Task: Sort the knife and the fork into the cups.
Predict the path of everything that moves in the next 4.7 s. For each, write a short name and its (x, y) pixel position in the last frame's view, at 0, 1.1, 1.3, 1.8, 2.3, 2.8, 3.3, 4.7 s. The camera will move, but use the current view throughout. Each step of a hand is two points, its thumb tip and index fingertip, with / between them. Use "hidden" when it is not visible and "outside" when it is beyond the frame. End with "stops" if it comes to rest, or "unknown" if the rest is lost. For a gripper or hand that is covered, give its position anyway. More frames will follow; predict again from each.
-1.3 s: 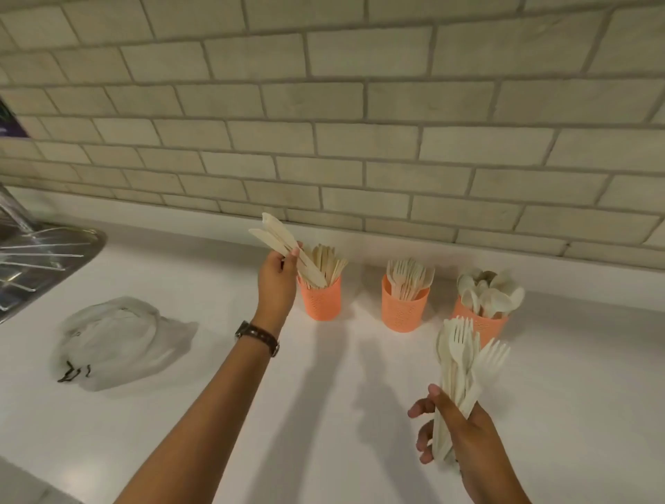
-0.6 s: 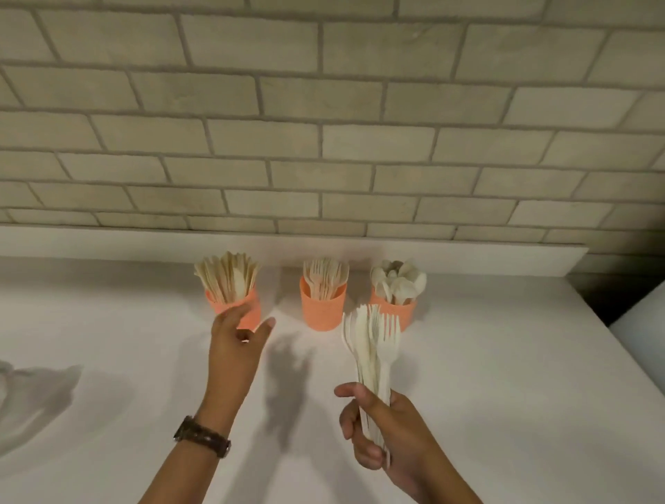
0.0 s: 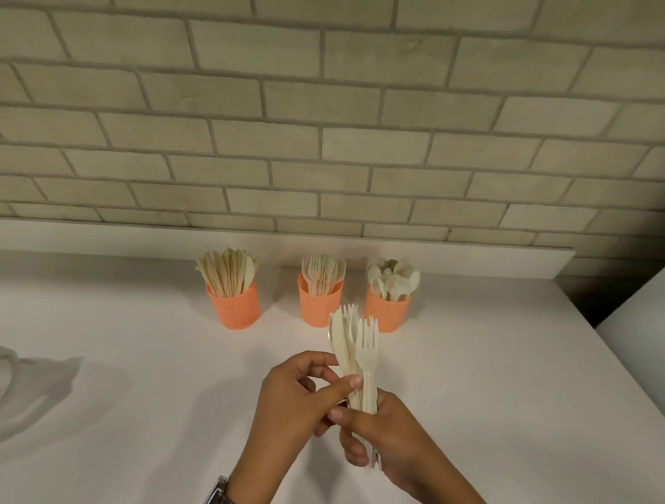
bunch of white plastic cutlery: (362, 379) (375, 366) (379, 369) (372, 362) (372, 353) (336, 364) (364, 362) (412, 358)
white plastic knife: (344, 358) (318, 363) (247, 291) (229, 277) hidden hidden hidden hidden
white plastic fork: hidden hidden hidden hidden hidden (319, 361) (328, 371) (325, 278)
left hand: (360, 376)/(344, 359) (312, 350)/(318, 353) (243, 285)/(245, 287) (232, 285)/(227, 288) (333, 359)/(328, 358) (337, 370)/(347, 391) (340, 373)/(359, 361) (324, 285)/(325, 286)
right hand: (326, 415)/(312, 380) (348, 369)/(337, 384) (356, 372)/(356, 386) (349, 374)/(342, 383) (330, 403)/(354, 385) (333, 391)/(326, 381) (365, 374)/(341, 373) (398, 373)/(383, 365)

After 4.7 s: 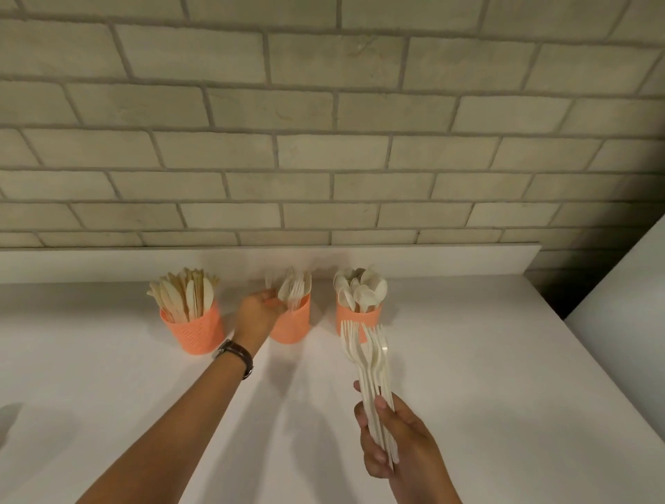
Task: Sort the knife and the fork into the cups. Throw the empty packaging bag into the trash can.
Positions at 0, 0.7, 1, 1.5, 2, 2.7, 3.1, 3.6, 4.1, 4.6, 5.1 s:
bunch of white plastic cutlery: (372, 385) (297, 408) (294, 399) (264, 294) (267, 276) (278, 295) (258, 312) hidden hidden hidden hidden
clear plastic packaging bag: (6, 421) (6, 421) (6, 421) (6, 421) (6, 421) (6, 421) (6, 421) (6, 421) outside outside outside
left hand: (289, 302)/(290, 302) (320, 416)/(316, 433) (327, 411)/(325, 405) (281, 290)/(279, 295) (282, 273)/(276, 281) (294, 305)/(287, 299) (220, 377)/(219, 355) outside outside outside outside
right hand: (361, 398)/(346, 390) (305, 437)/(291, 419) (308, 426)/(293, 389) (330, 444)/(359, 374) (336, 459)/(352, 410) outside/(325, 458) outside/(274, 483) outside outside outside outside

